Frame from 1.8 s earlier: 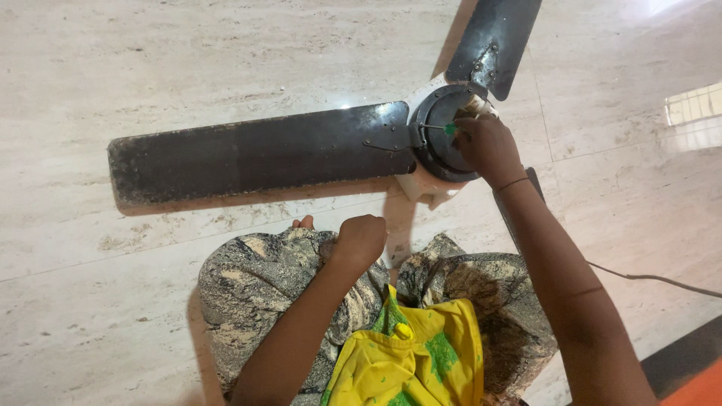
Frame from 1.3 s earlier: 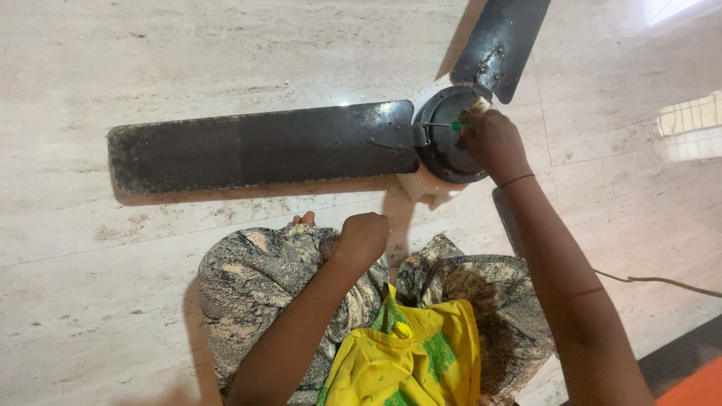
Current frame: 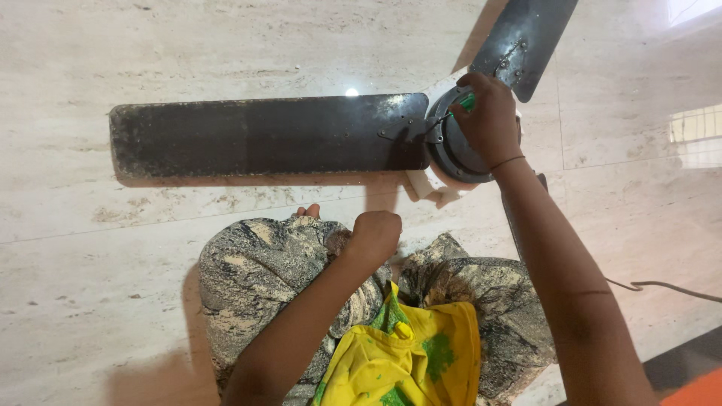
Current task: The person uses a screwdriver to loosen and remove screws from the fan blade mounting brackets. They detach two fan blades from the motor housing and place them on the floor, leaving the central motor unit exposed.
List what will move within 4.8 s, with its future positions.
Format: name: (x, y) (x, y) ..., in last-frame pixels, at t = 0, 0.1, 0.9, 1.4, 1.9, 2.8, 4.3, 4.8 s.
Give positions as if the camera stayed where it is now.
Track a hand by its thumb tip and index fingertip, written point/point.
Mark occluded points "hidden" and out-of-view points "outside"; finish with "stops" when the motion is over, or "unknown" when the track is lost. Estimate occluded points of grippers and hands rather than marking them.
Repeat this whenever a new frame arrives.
right hand: (456, 107)/(462, 87) (453, 104)/(467, 88) (465, 102)/(489, 94) (458, 100)/(483, 102) (466, 102)/(472, 91) (470, 97)/(480, 83) (489, 98)/(496, 77) (491, 94)/(491, 78)

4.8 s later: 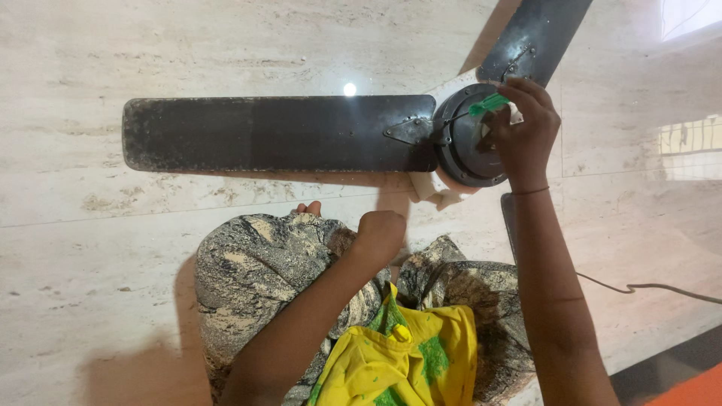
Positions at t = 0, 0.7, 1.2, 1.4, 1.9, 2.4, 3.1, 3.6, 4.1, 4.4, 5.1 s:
green-handled screwdriver: (477, 109) (474, 105) (475, 105) (478, 103) (476, 104) (479, 104) (482, 107) (481, 106) (478, 106) (481, 106) (497, 113)
right hand: (499, 106)/(500, 90) (500, 104)/(492, 96) (503, 104)/(496, 84) (505, 100)/(496, 86) (504, 103)/(499, 85) (505, 101)/(510, 73) (508, 104)/(510, 85) (507, 101)/(508, 95) (510, 105)/(501, 98) (503, 101)/(507, 81) (515, 102)/(515, 79)

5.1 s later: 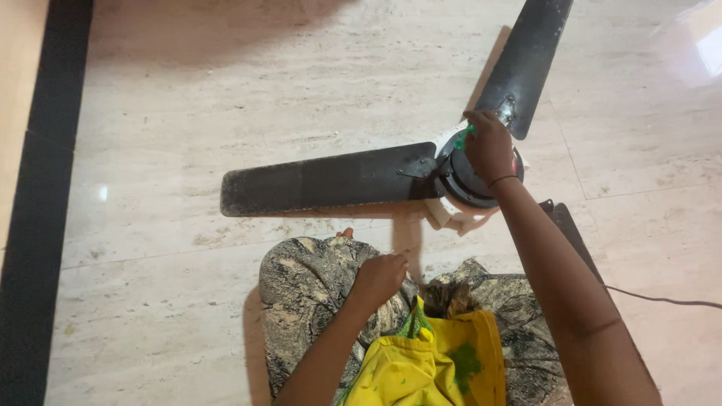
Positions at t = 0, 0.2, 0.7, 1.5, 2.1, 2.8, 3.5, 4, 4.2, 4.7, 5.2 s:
green-handled screwdriver: (461, 142) (467, 143) (467, 151) (502, 176) (489, 218) (486, 214) (473, 211) (359, 237) (328, 230) (348, 253) (377, 267)
black fan blade: (333, 182) (333, 182) (333, 182) (333, 182) (333, 182) (333, 182) (333, 182) (333, 182) (333, 182) (323, 179) (475, 162)
small dark screws: hidden hidden hidden hidden hidden hidden (380, 189) (356, 252) (340, 253) hidden hidden
left hand: (405, 265)/(400, 270) (408, 261)/(405, 260) (404, 266)/(401, 263) (392, 251)/(388, 248) (420, 152)/(421, 143) (431, 154)/(431, 148) (379, 177)/(386, 180) (347, 224)/(362, 236) (310, 220)/(333, 230) (337, 244)/(352, 247) (382, 260)/(382, 258)
right hand: (472, 131)/(465, 116) (469, 137)/(467, 132) (473, 141)/(472, 138) (529, 185)/(536, 176) (520, 231)/(515, 222) (520, 227)/(513, 218) (500, 224)/(496, 217) (406, 230)/(397, 221) (391, 205)/(386, 210) (389, 189)/(384, 192) (552, 198)/(539, 199)

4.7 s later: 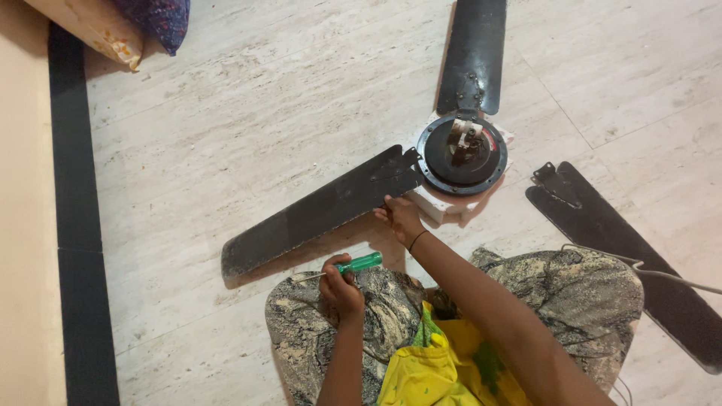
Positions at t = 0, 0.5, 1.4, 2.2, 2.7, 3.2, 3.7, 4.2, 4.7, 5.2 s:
green-handled screwdriver: (344, 267) (380, 272) (371, 264) (363, 264) (373, 263) (392, 257) (410, 223) (507, 134) (505, 135) (514, 113)
black fan blade: (323, 211) (424, 149) (650, 252) (628, 250) (611, 231) stops
left hand: (330, 263)/(348, 261) (380, 265)/(385, 262) (363, 259)/(376, 263) (350, 257)/(370, 263) (362, 254)/(380, 262) (381, 247)/(396, 254) (389, 250)/(399, 258) (389, 260)/(395, 255) (390, 259)/(396, 253) (392, 256)/(401, 253)
right hand: (387, 197)/(385, 202) (528, 147)/(516, 153) (703, 313)/(696, 309) (681, 312)/(656, 303) (712, 330)/(719, 331) (427, 261)/(418, 232) (431, 232)/(430, 228) (509, 150)/(504, 152) (508, 152)/(502, 155) (521, 121)/(528, 114)

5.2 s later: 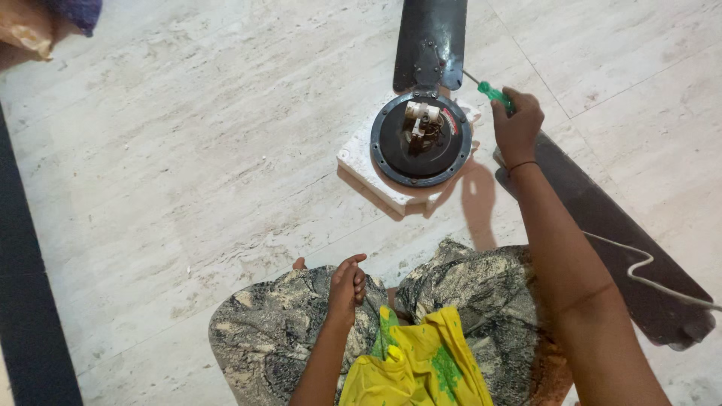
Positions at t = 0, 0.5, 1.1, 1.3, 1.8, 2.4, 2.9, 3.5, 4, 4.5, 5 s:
green-handled screwdriver: (487, 90) (447, 79) (442, 78) (443, 78) (442, 81) (450, 74) (439, 84) (447, 85) stops
left hand: (356, 263)/(366, 257) (369, 262)/(379, 259) (369, 269)/(380, 267) (369, 268)/(380, 266) (374, 272)/(383, 268) (376, 275)/(383, 272) (377, 272)/(383, 269) (378, 274)/(385, 273) (303, 328)/(315, 326) (312, 320)/(324, 316) (304, 320)/(318, 315)
right hand: (496, 100)/(505, 91) (455, 71)/(466, 78) (455, 70)/(465, 75) (457, 70)/(466, 73) (447, 74)/(454, 57) (466, 61)/(474, 43) (449, 79)/(454, 50) (453, 82)/(457, 56) (455, 83)/(451, 61) (456, 92)/(457, 63) (458, 85)/(459, 61)

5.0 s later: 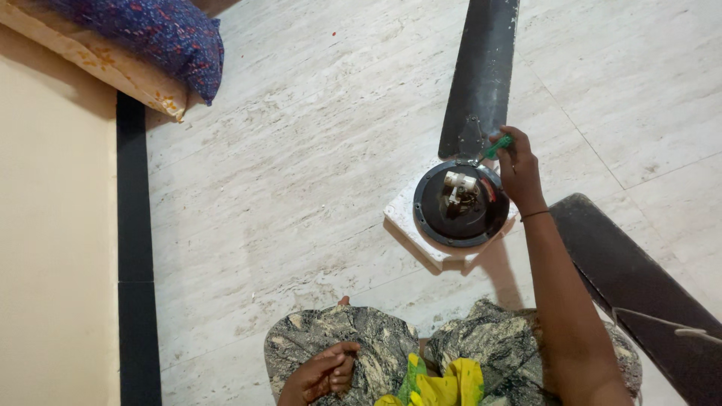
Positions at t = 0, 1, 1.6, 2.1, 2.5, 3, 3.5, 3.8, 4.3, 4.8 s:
small dark screws: hidden hidden hidden (386, 271) (399, 257) (401, 263) (400, 261) (401, 262) (403, 263) (407, 263)
left hand: (342, 353)/(355, 351) (336, 368)/(343, 369) (341, 365)/(349, 366) (388, 259)/(393, 257) (398, 246)/(405, 244) (404, 251)/(410, 250) (401, 250)/(408, 248) (402, 251)/(409, 249) (404, 253)/(411, 250) (409, 252)/(416, 250)
right hand: (502, 150)/(503, 129) (497, 150)/(495, 136) (496, 151)/(494, 135) (486, 153)/(480, 129) (488, 151)/(484, 132) (491, 145)/(501, 132) (487, 148)/(508, 157) stops

